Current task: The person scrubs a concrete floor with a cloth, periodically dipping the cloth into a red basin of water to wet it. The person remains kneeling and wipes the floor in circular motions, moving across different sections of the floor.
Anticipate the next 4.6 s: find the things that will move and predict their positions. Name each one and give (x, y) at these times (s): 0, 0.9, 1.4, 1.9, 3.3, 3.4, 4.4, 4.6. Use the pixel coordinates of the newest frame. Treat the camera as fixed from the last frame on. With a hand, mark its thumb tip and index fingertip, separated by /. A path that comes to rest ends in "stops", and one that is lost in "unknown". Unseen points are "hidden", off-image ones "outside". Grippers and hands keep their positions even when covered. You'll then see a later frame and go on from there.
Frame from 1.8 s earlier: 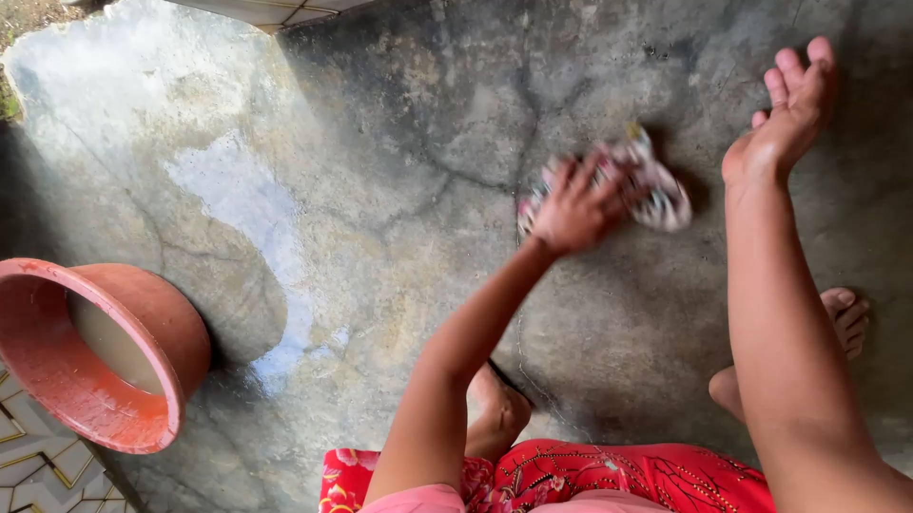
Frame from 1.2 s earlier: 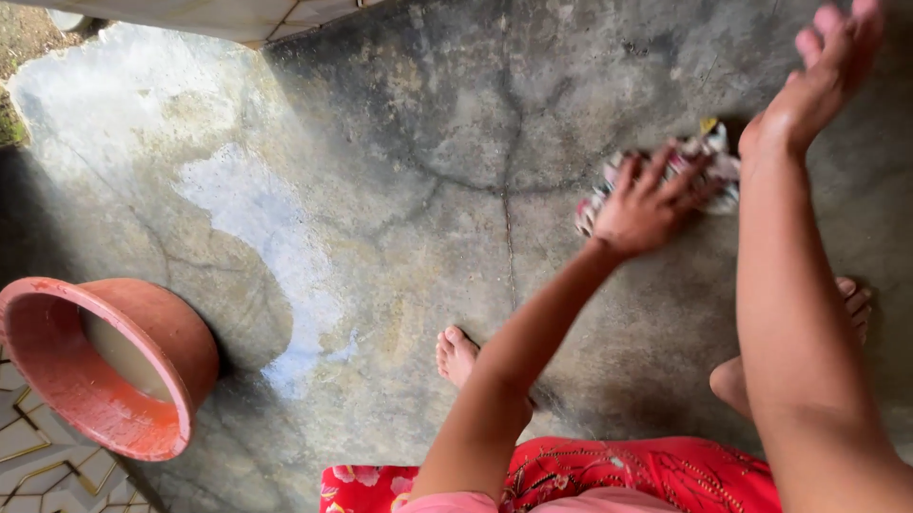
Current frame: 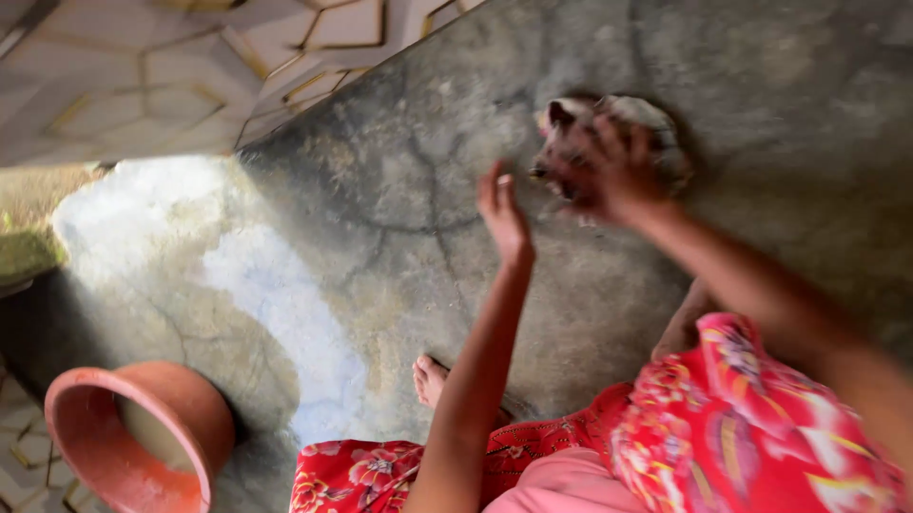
multicolored patterned cloth: (606, 150) (637, 143) outside hidden outside outside (680, 45) outside
left hand: (505, 175)/(498, 158) (578, 169)/(537, 122) (581, 196)/(532, 127) (582, 196)/(532, 127) (581, 192)/(532, 127) (582, 192)/(533, 126) (578, 207)/(575, 136) (529, 225)/(536, 183)
right hand: (562, 210)/(548, 161) (593, 169)/(593, 152) (650, 12)/outside unknown

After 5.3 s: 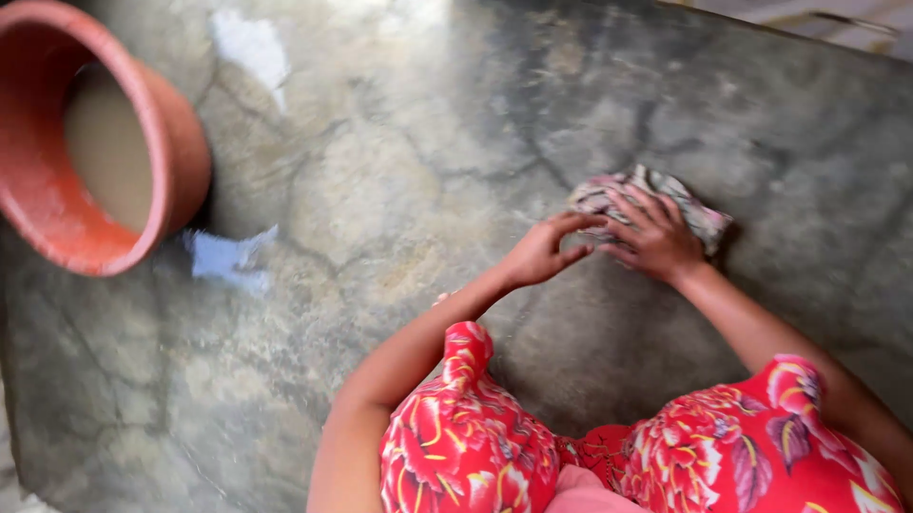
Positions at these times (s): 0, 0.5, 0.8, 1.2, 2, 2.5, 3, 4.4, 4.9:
multicolored patterned cloth: (652, 207) (588, 212) (491, 232) (500, 241) (540, 167) (486, 126) (397, 136) (396, 181) (409, 139)
red plastic basin: (93, 140) (93, 140) (93, 140) (169, 177) (296, 170) (356, 159) stops
left hand: (592, 250)/(604, 223) (291, 155)/(291, 143) (219, 168)/(229, 163) (239, 164)/(239, 171) (449, 203)/(437, 198) (527, 222)/(527, 227) (415, 171)/(377, 120) (390, 158)/(401, 155) (422, 198)/(388, 148)
right hand: (602, 244)/(599, 213) (536, 204)/(527, 202) (466, 223)/(459, 213) (473, 226)/(467, 216) (527, 143)/(520, 124) (480, 91)/(476, 69) (408, 137)/(398, 105) (356, 163)/(377, 184) (420, 180)/(404, 134)

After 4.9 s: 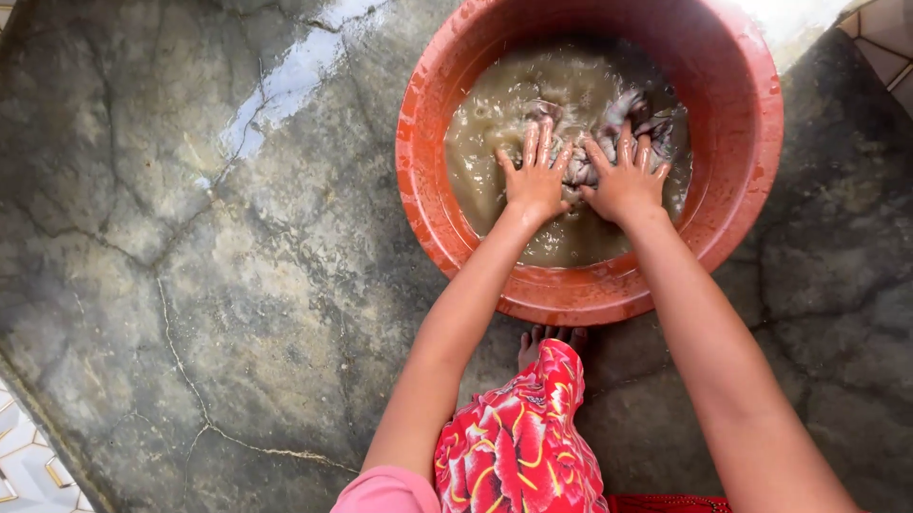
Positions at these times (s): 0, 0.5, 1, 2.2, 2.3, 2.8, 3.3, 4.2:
multicolored patterned cloth: (599, 143) (613, 169) (609, 155) (591, 160) (571, 189) (649, 141) outside (872, 404)
left hand: (571, 206)/(570, 140) (563, 175)/(573, 139) (614, 188)/(600, 111) (572, 107)/(587, 127) (584, 128)/(593, 144) (604, 105)/(621, 87) outside (851, 312)/(853, 303)
right hand: (583, 188)/(596, 134) (627, 162)/(641, 136) (639, 127)/(619, 127) (593, 143)/(603, 160) (568, 171)/(579, 177) (656, 181)/(709, 115) outside (813, 377)/(894, 367)

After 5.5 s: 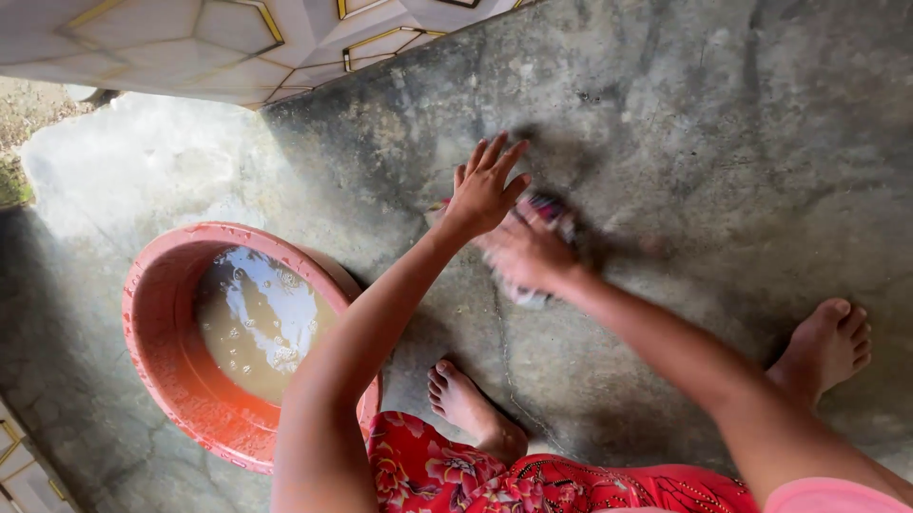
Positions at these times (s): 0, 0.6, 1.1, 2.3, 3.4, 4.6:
multicolored patterned cloth: (531, 245) (470, 169) (738, 74) outside (858, 60) outside
left hand: (527, 174)/(524, 141) (525, 149)/(518, 109) (575, 175)/(571, 133) (681, 180)/(599, 146) (672, 191)/(597, 147) (806, 194)/(766, 108)
right hand: (500, 251)/(481, 222) (495, 144)/(493, 105) (659, 144)/(671, 84) (903, 127)/outside (795, 122)/(818, 32) outside

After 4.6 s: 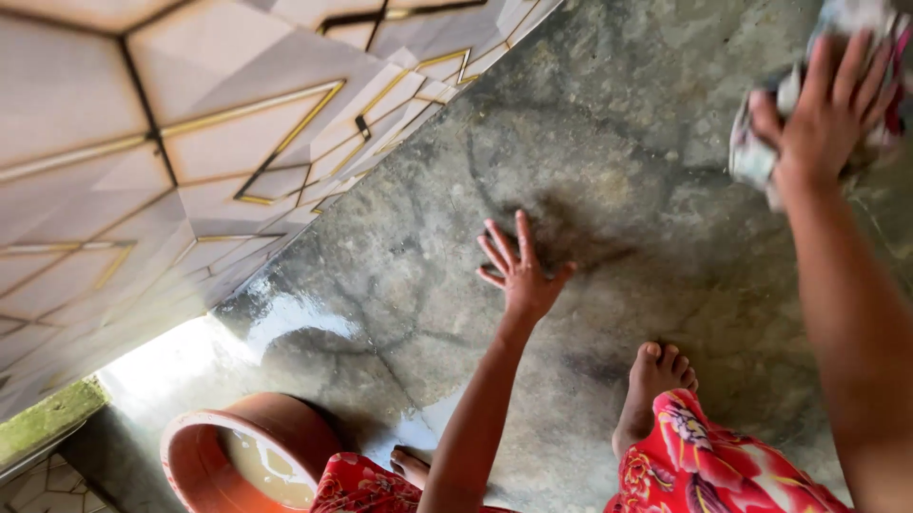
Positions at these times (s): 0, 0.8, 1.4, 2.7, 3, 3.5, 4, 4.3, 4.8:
multicolored patterned cloth: (820, 107) (777, 38) outside (431, 196) (420, 238) (537, 160) (662, 111) (581, 245) (665, 137)
left hand: (576, 267)/(515, 217) (597, 260)/(541, 200) (598, 257)/(544, 196) (474, 307)/(415, 309) (483, 317)/(416, 307) (487, 306)/(408, 308) stops

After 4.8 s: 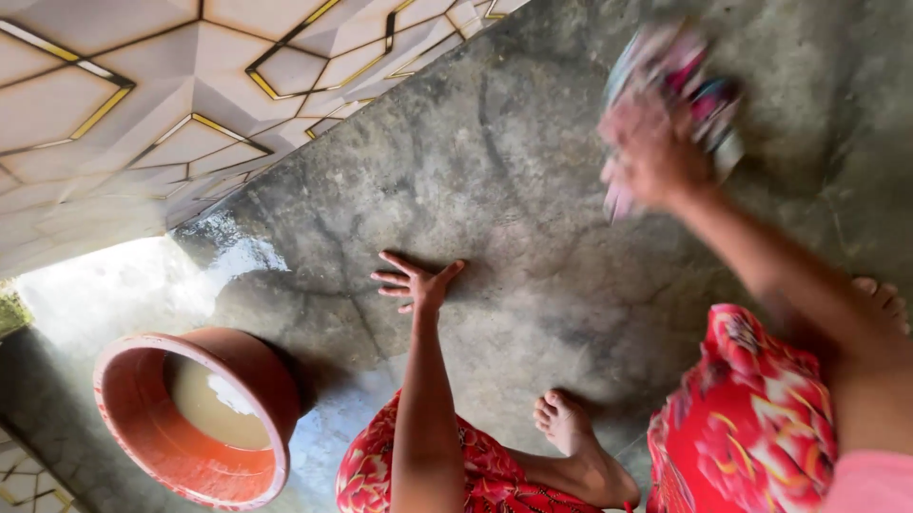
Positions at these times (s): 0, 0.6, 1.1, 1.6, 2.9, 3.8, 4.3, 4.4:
multicolored patterned cloth: (668, 114) outside (749, 154) (671, 36) outside (533, 68) outside outside
left hand: (466, 262)/(381, 255) (496, 240)/(430, 232) (646, 173)/(564, 138) (647, 184)/(564, 137) (653, 181)/(568, 138) (647, 178)/(570, 143) (653, 182)/(567, 138) (653, 180)/(567, 135)
right hand: (613, 173)/(605, 124) (712, 36)/outside (689, 202)/(675, 141) (643, 57)/(632, 8) outside (489, 123)/(470, 76) outside outside

